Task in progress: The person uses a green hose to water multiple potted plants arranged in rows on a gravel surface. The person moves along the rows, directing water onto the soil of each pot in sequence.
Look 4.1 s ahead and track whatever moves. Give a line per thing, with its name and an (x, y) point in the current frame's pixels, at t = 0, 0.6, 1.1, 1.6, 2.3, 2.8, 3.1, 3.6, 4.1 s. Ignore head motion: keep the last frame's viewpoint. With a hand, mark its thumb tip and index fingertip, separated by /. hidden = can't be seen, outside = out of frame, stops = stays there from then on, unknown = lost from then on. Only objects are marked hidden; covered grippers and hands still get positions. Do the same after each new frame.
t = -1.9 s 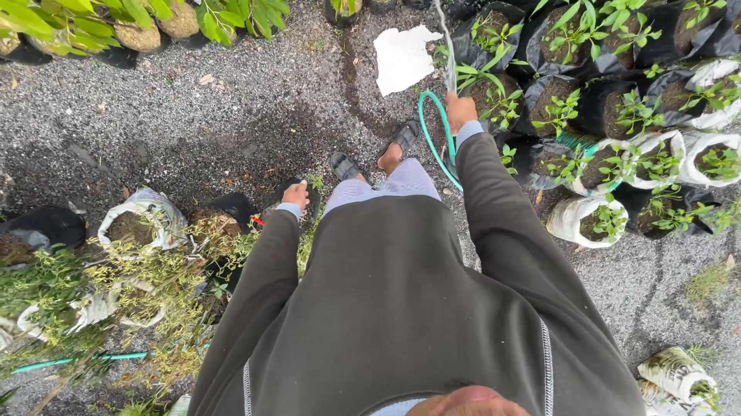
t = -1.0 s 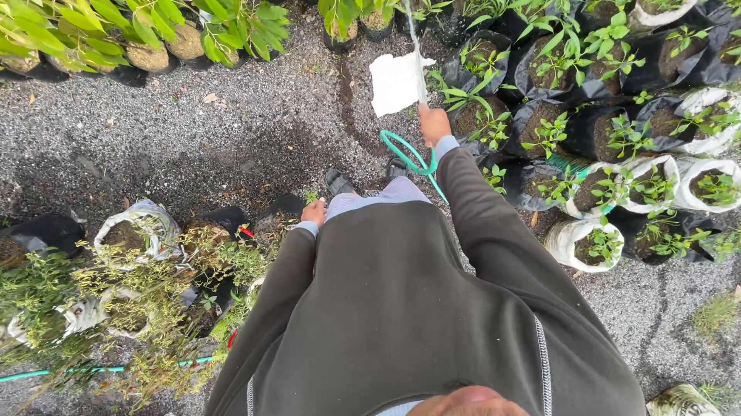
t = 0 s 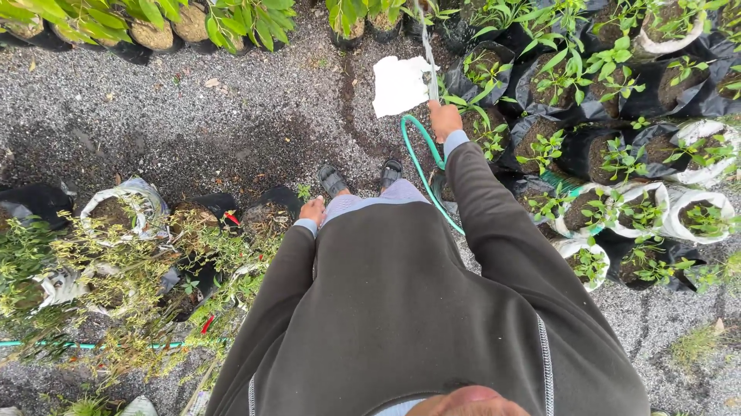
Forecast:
green garden hose: (405, 119) (401, 127) (400, 128) (401, 126) (405, 128) (402, 124) (391, 123) stops
left hand: (327, 191)/(325, 199) (325, 193)/(322, 199) (321, 196)/(320, 203) (317, 196)/(319, 206) (318, 195)/(317, 202) (319, 196)/(319, 206) (316, 195)/(318, 205) (316, 193)/(317, 201) (309, 189)/(310, 196)
right hand: (430, 103)/(431, 115) (433, 115)/(431, 134) (430, 128)/(428, 146) (423, 126)/(428, 142) (428, 141)/(436, 141) (421, 116)/(421, 116) (404, 105)/(411, 116) (406, 96)/(413, 108) (407, 112)/(411, 113)

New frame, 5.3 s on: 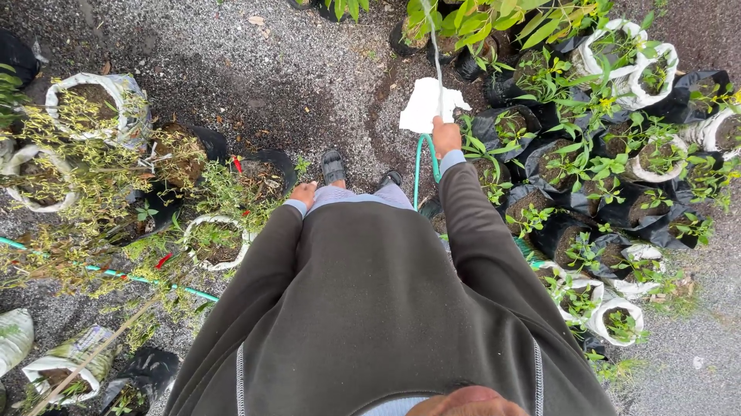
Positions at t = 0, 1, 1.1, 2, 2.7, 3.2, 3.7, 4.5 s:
green garden hose: (421, 141) (418, 141) (418, 141) (423, 148) (432, 155) (435, 158) (427, 173) (415, 165)
left hand: (321, 176)/(317, 185) (320, 174)/(316, 181) (320, 174)/(315, 181) (326, 174)/(319, 180) (334, 179)/(327, 186) (336, 181)/(330, 188) (335, 195)/(331, 199) (314, 191)/(313, 197)
right hand: (436, 122)/(436, 132) (433, 117)/(427, 133) (434, 118)/(428, 132) (434, 164)/(438, 158) (442, 150)/(450, 166) (444, 156)/(446, 170) (428, 145)/(434, 164) (402, 117)/(410, 132)

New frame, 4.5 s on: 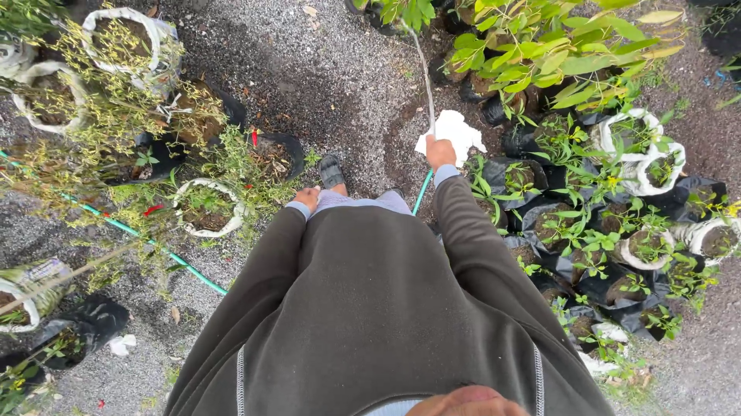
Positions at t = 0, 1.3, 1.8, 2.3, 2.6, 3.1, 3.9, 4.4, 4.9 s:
green garden hose: (425, 186) (411, 177) (421, 173) (431, 155) (431, 156) (433, 160) (430, 158) stops
left hand: (321, 183)/(318, 189) (299, 166)/(294, 170) (319, 167)/(313, 175) (325, 165)/(321, 177) (326, 166)/(322, 175) (324, 171)/(319, 180) stops
right hand: (426, 137)/(428, 154) (411, 122)/(418, 141) (419, 123)/(429, 140) (442, 106)/(446, 126) (441, 105)/(445, 126) (449, 113)/(452, 132) (447, 110)/(449, 128) (443, 108)/(445, 126) (440, 96)/(440, 112)

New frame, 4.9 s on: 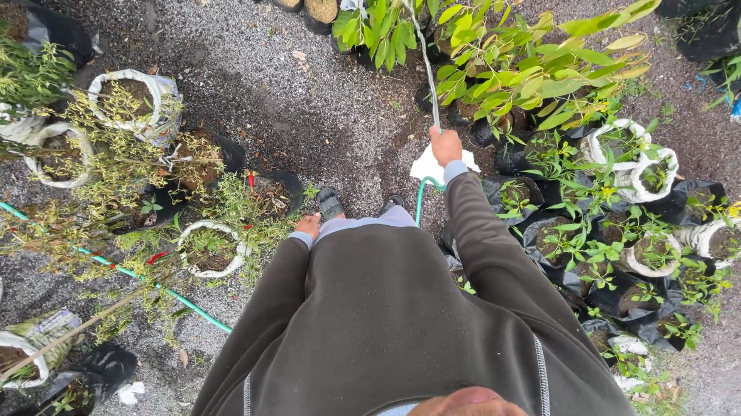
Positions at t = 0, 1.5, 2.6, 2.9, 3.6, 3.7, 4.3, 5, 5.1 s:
green garden hose: (423, 185) (416, 185) (409, 188) (412, 187) (410, 187) stops
right hand: (429, 127)/(431, 142) (431, 122)/(431, 139) (404, 152)/(412, 169) (409, 151)/(416, 167) (408, 152)/(418, 164) (408, 153)/(417, 165) (406, 153)/(416, 166) (403, 148)/(407, 163) (403, 148)/(406, 162)

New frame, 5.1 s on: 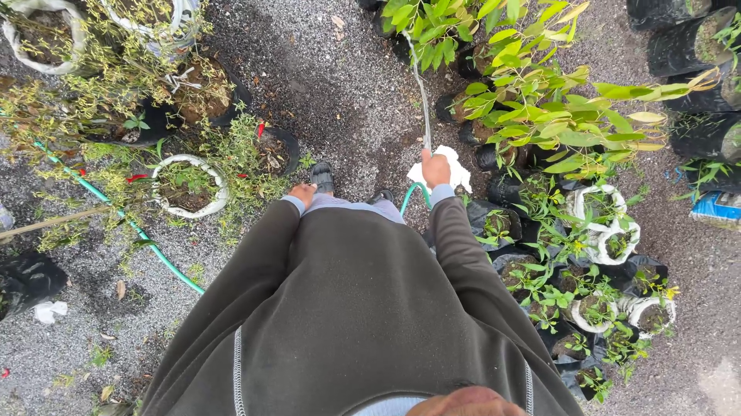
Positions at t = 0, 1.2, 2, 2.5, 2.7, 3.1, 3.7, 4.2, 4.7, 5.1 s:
green garden hose: (412, 187) (409, 188) (405, 186) (403, 187) (403, 185) (403, 186) (410, 193) (409, 227) (112, 189) (405, 216)
right hand: (424, 150)/(421, 165) (414, 140)/(414, 159) (413, 130)/(410, 150) (414, 128)/(410, 146) (415, 127)/(410, 144) (408, 130)/(406, 149) (413, 131)/(410, 151) (406, 128)/(409, 144) (404, 122)/(405, 139) (396, 114)/(394, 132)

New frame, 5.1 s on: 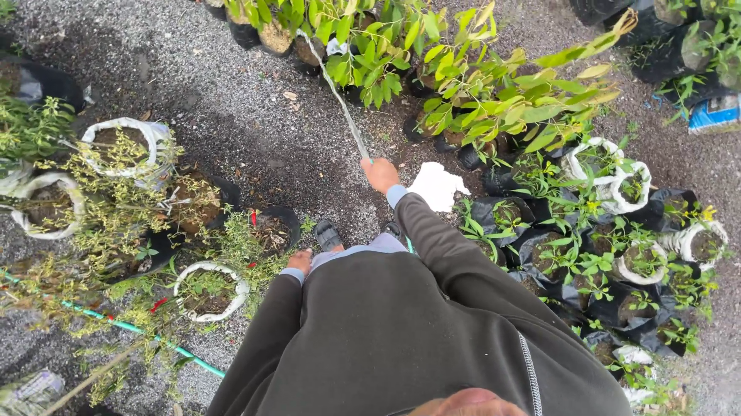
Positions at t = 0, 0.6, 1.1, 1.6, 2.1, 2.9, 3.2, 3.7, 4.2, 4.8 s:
green garden hose: (409, 244) (380, 213) (380, 210) (375, 208) (377, 189) (418, 163) (435, 164) (432, 159) (428, 163) (430, 158)
left hand: (314, 248)/(315, 251) (306, 235)/(303, 243) (299, 237)/(300, 243) (288, 241)/(290, 245) (297, 234)/(299, 241) (332, 205)/(329, 212) (331, 195)/(327, 206) (325, 198)/(325, 203) (316, 202)/(314, 207) (309, 202)/(307, 211)
right hand: (363, 157)/(369, 173) (353, 155)/(360, 172) (358, 154)/(363, 169) (345, 145)/(352, 160) (347, 131)/(355, 146) (403, 97)/(406, 115) (415, 89)/(424, 107) (418, 88)/(424, 106) (415, 85)/(419, 104) (416, 72)/(423, 87)

